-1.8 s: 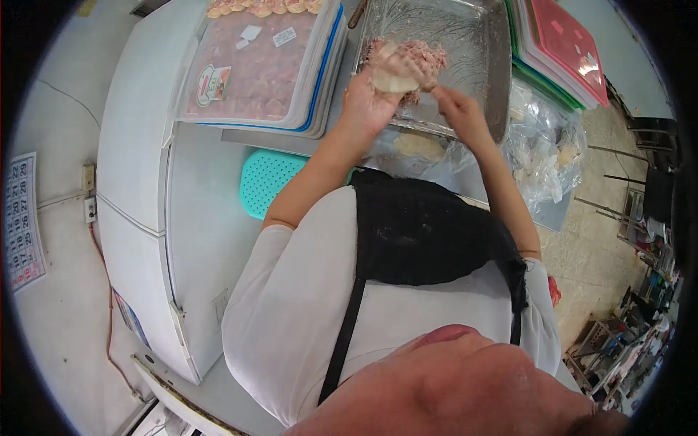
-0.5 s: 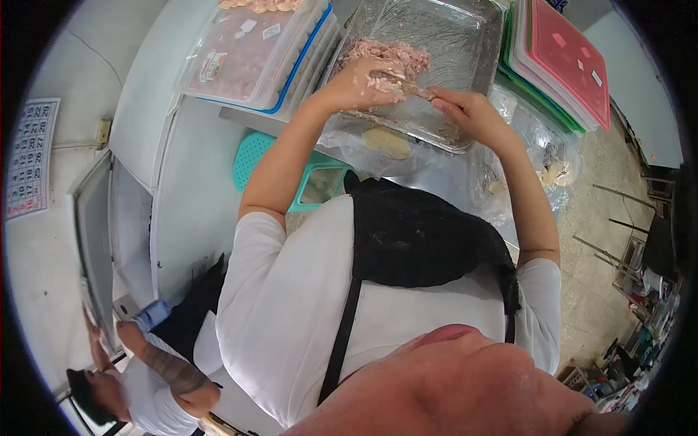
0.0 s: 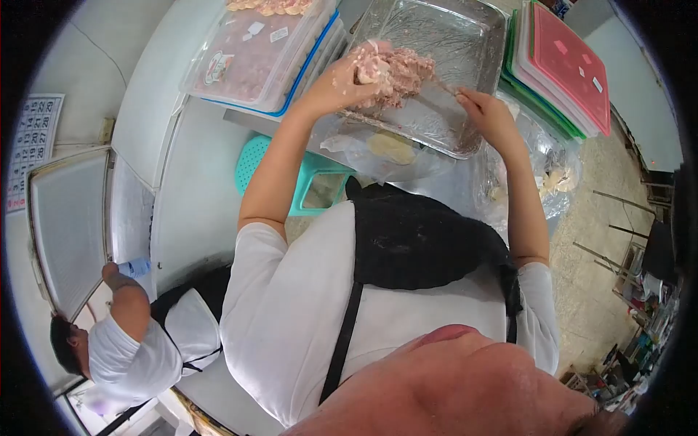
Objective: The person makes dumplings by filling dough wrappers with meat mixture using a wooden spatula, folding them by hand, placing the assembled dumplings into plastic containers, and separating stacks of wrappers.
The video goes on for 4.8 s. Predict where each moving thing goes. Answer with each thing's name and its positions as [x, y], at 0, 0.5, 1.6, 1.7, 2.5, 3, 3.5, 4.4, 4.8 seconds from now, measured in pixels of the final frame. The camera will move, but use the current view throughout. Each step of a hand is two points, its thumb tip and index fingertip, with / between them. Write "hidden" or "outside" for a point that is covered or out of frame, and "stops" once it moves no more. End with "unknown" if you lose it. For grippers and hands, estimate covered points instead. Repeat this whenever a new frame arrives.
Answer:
wooden spatula: [443, 86] [386, 74] [426, 129] [426, 128] [353, 56] [399, 123] [423, 109] [397, 121] [408, 127]
dumpling wrapper with meat filling: [371, 71] [364, 63] [252, 10] [254, 11] [253, 9] [253, 9] hidden hidden hidden
dumpling wrapper with meat filling: hidden hidden hidden hidden hidden hidden [396, 159] [328, 149] [348, 108]
left hand: [388, 91]/[386, 57] [370, 85]/[376, 50] [254, 14]/outside [258, 12]/outside [331, 105]/[367, 77] [392, 157]/[396, 145] [400, 165]/[402, 156] [334, 150]/[343, 138] [337, 107]/[336, 101]
right hand: [461, 100]/[458, 92] [422, 96]/[427, 84] [421, 150]/[423, 142] [419, 150]/[423, 142] [377, 83]/[386, 75] [420, 128]/[427, 129] [437, 109]/[449, 112] [401, 120]/[411, 129] [413, 123]/[422, 135]

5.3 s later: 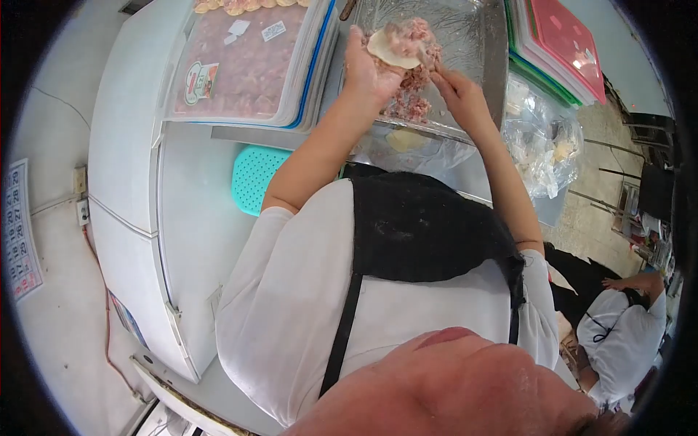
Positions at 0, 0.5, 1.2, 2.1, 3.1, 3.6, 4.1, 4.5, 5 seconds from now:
wooden spatula: [429, 65] [425, 67] [452, 89] [433, 80] [468, 76] [401, 78] [371, 55] [453, 125] [427, 110]
dumpling wrapper with meat filling: [393, 49] [383, 60] [376, 68] [389, 69] [408, 78] [359, 65] [233, 45] [209, 13] [216, 10]
left hand: [355, 29]/[389, 27] [339, 33]/[387, 34] [389, 87]/[380, 40] [402, 84]/[395, 63] [432, 94]/[427, 59] [377, 95]/[372, 66] [246, 67]/[247, 46] [212, 15]/outside [219, 18]/outside
right hand: [435, 79]/[432, 72] [460, 91]/[459, 81] [468, 97]/[458, 109] [455, 91]/[451, 83] [489, 91]/[485, 80] [439, 97]/[437, 76] [384, 83]/[390, 68] [451, 147]/[448, 137] [434, 125]/[434, 114]

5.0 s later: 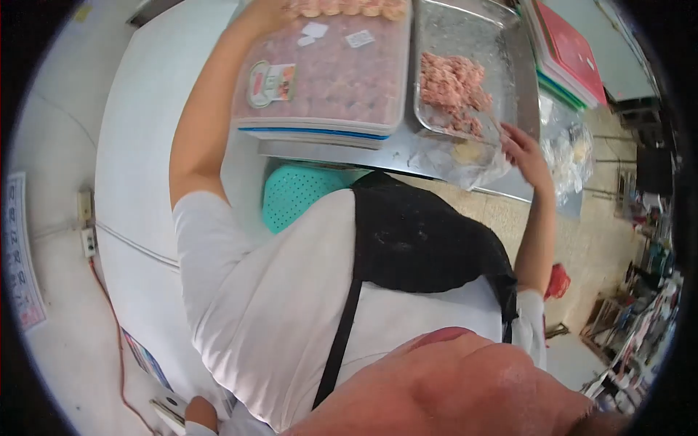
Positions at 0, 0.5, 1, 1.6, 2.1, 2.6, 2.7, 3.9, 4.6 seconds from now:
wooden spatula: [496, 125] [489, 134] [498, 108] [493, 129] [493, 110] [534, 106] [532, 107] [512, 93] [485, 97]
dumpling wrapper with meat filling: [290, 7] outside hidden hidden hidden hidden hidden hidden hidden
dumpling wrapper with meat filling: hidden hidden [476, 152] [478, 145] [495, 137] [491, 88] [489, 84] [489, 100] [463, 84]
left hand: [295, 15]/outside [483, 158]/[491, 149] [474, 158]/[471, 152] [478, 140]/[471, 138] [493, 124]/[499, 116] [488, 77]/[485, 65] [486, 75]/[483, 63] [484, 95]/[484, 90] [426, 54]/[457, 59]
right hand: [506, 138]/[500, 129] [507, 140]/[512, 144] [516, 109]/[520, 111] [504, 130]/[501, 131] [502, 111]/[495, 122] [541, 102]/[523, 108] [539, 102]/[522, 110] [505, 99]/[501, 101] [510, 116]/[507, 103]

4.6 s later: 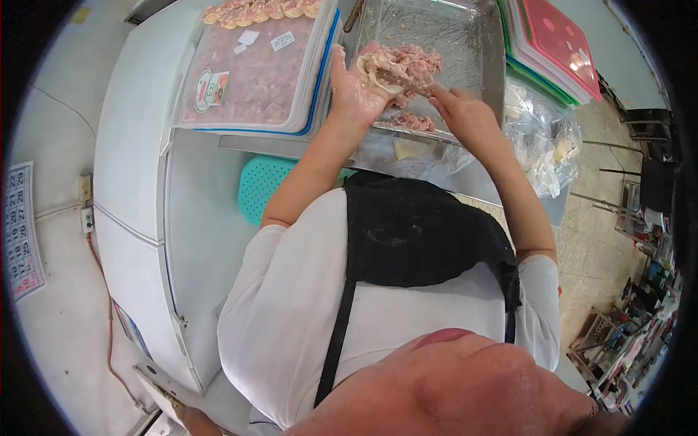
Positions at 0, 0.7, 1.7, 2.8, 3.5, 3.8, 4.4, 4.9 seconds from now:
wooden spatula: [410, 84] [422, 119] [436, 78] [474, 95] [437, 102] [365, 94] [450, 130] [448, 136]
dumpling wrapper with meat filling: [382, 73] [361, 44] [387, 78] [431, 90] [405, 95] [325, 93] [200, 34] [220, 19]
left hand: [331, 47]/[379, 47] [375, 62]/[358, 23] [400, 96]/[400, 82] [455, 114]/[448, 93] [424, 114]/[418, 91] [357, 107]/[349, 84] [208, 43]/[200, 24] [227, 24]/outside
right hand: [441, 103]/[441, 90] [434, 116]/[449, 119] [465, 91]/[461, 76] [505, 110]/[502, 93] [488, 116]/[484, 98] [419, 113]/[417, 97] [450, 150]/[447, 138] [449, 154]/[442, 148]

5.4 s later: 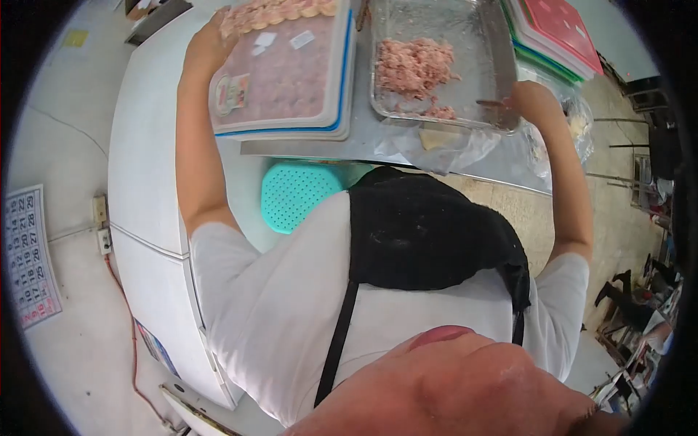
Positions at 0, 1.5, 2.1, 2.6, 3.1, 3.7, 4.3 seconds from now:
wooden spatula: [493, 104] [460, 115] [501, 64] [447, 113] [443, 108] [435, 111] [427, 108]
dumpling wrapper with meat filling: hidden [402, 113] [391, 113] [394, 125] [438, 135] [426, 133] [399, 132]
left hand: [237, 30]/[228, 15] [380, 105]/[399, 96] [383, 100]/[397, 97] [387, 129]/[397, 106] [426, 148]/[448, 132] [410, 144]/[430, 122] [389, 129]/[403, 118]
right hand: [503, 96]/[521, 100] [487, 113]/[491, 115] [514, 68]/[516, 69] [466, 118]/[472, 120] [456, 102]/[459, 107] [449, 116]/[454, 119] [431, 107]/[432, 109]

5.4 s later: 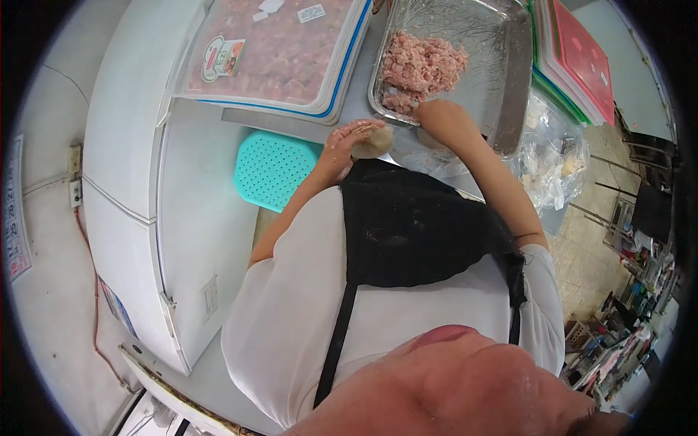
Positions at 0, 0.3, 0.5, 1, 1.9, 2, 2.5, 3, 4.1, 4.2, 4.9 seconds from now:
wooden spatula: [416, 107] [435, 91] [438, 78] [471, 92] [488, 92] [495, 89] [505, 101] [450, 59] [429, 129] [427, 127] [462, 103]
dumpling wrapper with meat filling: [374, 141] [371, 112] [409, 75] [427, 72] [457, 89] [442, 75] [457, 89] [373, 57] outside outside hidden
left hand: [366, 131]/[377, 121] [354, 93]/[376, 87] [373, 49]/[408, 46] [385, 37]/[428, 45] [469, 108]/[468, 91] [457, 92]/[452, 81] [478, 112]/[483, 82] [401, 95]/[396, 58] outside outside [215, 38]/[216, 0]
right hand: [427, 116]/[431, 118] [440, 95]/[439, 99] [451, 89]/[443, 85] [499, 114]/[497, 96] [508, 104]/[499, 89] [507, 102]/[501, 83] [521, 119]/[512, 104] [495, 92]/[486, 63] [428, 157]/[434, 145] [427, 157]/[434, 145] [473, 141]/[476, 123]

